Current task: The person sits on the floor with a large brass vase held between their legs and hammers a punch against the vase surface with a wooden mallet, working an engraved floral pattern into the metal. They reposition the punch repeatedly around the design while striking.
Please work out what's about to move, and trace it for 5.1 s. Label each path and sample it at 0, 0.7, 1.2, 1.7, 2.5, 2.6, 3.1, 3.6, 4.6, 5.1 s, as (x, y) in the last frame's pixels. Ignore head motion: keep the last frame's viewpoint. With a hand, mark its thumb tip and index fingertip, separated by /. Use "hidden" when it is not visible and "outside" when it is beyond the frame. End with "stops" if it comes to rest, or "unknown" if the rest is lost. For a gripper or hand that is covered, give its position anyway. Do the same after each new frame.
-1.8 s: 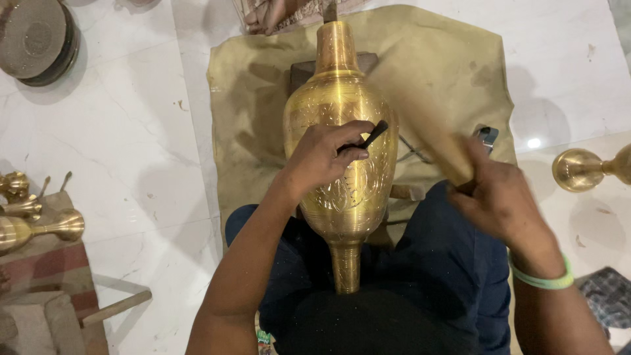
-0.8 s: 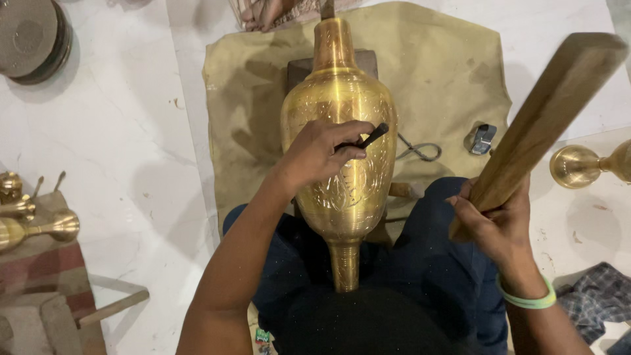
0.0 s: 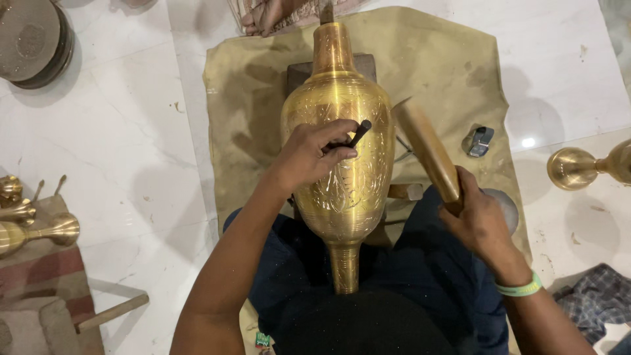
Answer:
dark metal punch: (354, 139) (354, 139) (351, 137) (365, 117) (368, 117) (368, 121) (370, 117) (371, 119) (376, 120) (377, 120)
wooden mallet stick: (430, 158) (461, 130) (431, 160) (426, 144) (440, 94) (434, 116) (458, 85) (458, 101) (451, 119) (447, 126)
left hand: (355, 154)/(357, 125) (354, 153)/(357, 126) (349, 148)/(352, 121) (374, 130)/(364, 106) (375, 131)/(366, 104) (375, 131)/(366, 104) (374, 131)/(369, 105) (377, 134)/(370, 107) (377, 138)/(377, 110) (377, 137)/(380, 109)
right hand: (444, 209)/(461, 166) (458, 193)/(484, 140) (463, 221)/(470, 169) (438, 193)/(451, 157) (476, 151)/(474, 93) (493, 158)/(478, 105) (480, 160)/(490, 93) (476, 173)/(481, 108) (475, 180)/(480, 117) (472, 184)/(474, 126)

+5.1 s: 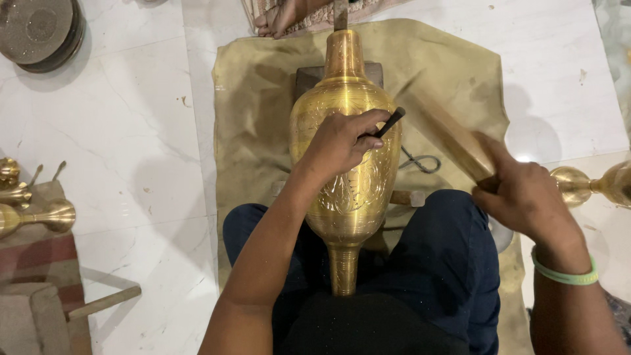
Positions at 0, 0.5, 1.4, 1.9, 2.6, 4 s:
dark metal punch: (385, 127) (387, 128) (390, 130) (387, 127) (383, 124) (372, 122)
wooden mallet stick: (452, 138) (493, 141) (483, 148) (458, 122) (471, 101) (442, 108)
left hand: (384, 144)/(388, 116) (384, 144)/(391, 117) (384, 144)/(396, 120) (382, 144)/(390, 116) (381, 140)/(385, 114) (377, 134)/(372, 107)
right hand: (473, 196)/(477, 140) (473, 187)/(491, 131) (465, 192)/(493, 136) (470, 184)/(476, 126) (458, 154)/(476, 97) (497, 157)/(479, 99)

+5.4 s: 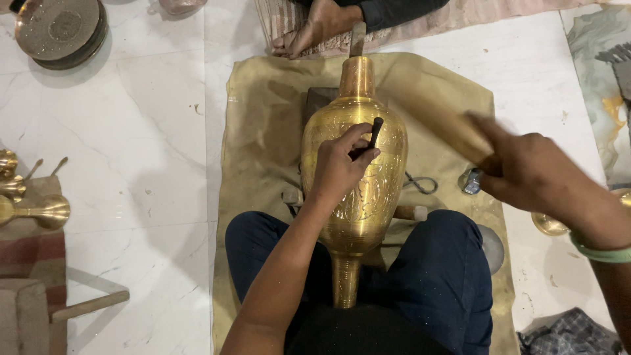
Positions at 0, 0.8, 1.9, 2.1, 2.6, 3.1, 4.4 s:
wooden mallet stick: (444, 116) (413, 118) (393, 107) (395, 93) (395, 111) (404, 122) (403, 127)
left hand: (378, 152)/(373, 127) (374, 151)/(367, 127) (372, 152)/(364, 129) (371, 152)/(362, 129) stops
right hand: (472, 174)/(465, 112) (459, 159)/(439, 99) (428, 153)/(413, 89) (433, 153)/(417, 96) (442, 152)/(417, 92) (467, 161)/(438, 106) (456, 164)/(433, 115)

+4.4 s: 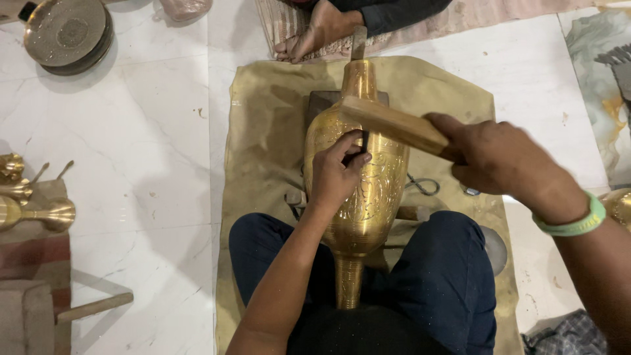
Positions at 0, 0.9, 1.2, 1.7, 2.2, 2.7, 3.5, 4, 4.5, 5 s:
large engraved brass vase: (357, 179) (357, 179) (358, 182) (368, 197) (362, 188) stops
dark metal punch: (364, 144) (274, 177) (283, 170) (287, 175) (297, 191) (381, 203) (387, 206) (388, 204) (390, 203) (385, 208)
wooden mallet stick: (404, 129) (449, 205) (445, 212) (450, 240) (455, 237) (479, 254) (472, 181) (444, 181) (451, 176) (420, 199)
wooden vase stand with pegs: (407, 213) (405, 214) (405, 221) (413, 243) (403, 234) stops
left hand: (370, 155)/(360, 132) (284, 171)/(282, 160) (286, 165)/(292, 154) (288, 168)/(296, 158) (303, 199)/(306, 188) (386, 218)/(379, 196) (386, 215)/(386, 195) stops
right hand: (457, 166)/(435, 117) (426, 224)/(430, 181) (417, 229)/(423, 199) (406, 248)/(429, 221) (421, 262)/(437, 232) (438, 286)/(461, 274) (465, 237)/(488, 210) (468, 244)/(479, 195) (466, 243)/(465, 201) (465, 243)/(472, 202)

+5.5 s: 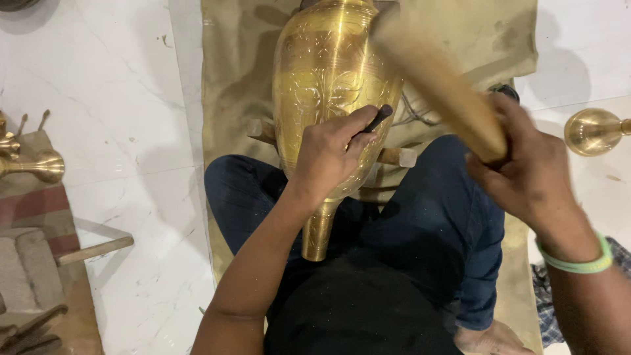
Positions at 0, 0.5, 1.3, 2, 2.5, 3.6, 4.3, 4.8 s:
wooden mallet stick: (444, 89) (529, 76) (496, 87) (435, 97) (432, 98) (465, 115) (423, 121) (430, 117)
left hand: (374, 136)/(373, 110) (375, 136)/(374, 109) (377, 140)/(378, 110) (375, 142)/(381, 112) (379, 141)/(385, 111) stops
right hand: (466, 156)/(485, 94) (470, 165)/(490, 112) (456, 155)/(488, 108) (463, 165)/(480, 111) (460, 165)/(477, 109) (454, 179)/(472, 127) (454, 176)/(469, 138) (453, 181)/(470, 127)

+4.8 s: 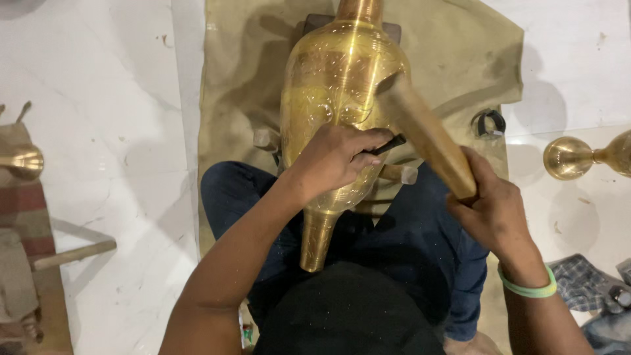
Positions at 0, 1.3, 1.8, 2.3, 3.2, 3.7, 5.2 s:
dark metal punch: (385, 147) (379, 144) (383, 140) (382, 137) (253, 146) (239, 149) hidden
wooden mallet stick: (429, 138) (438, 132) (482, 109) (523, 97) (485, 190) hidden hidden
left hand: (382, 159)/(395, 133) (377, 159)/(384, 131) (378, 155)/(386, 128) (378, 153)/(387, 125) (269, 157)/(262, 138) (244, 139)/(247, 129) (350, 224)/(329, 188)
right hand: (448, 200)/(466, 151) (456, 195)/(477, 143) (455, 187)/(479, 137) (459, 178)/(491, 139) (459, 232)/(493, 211) (454, 206)/(481, 184) (367, 39)/(352, 38)

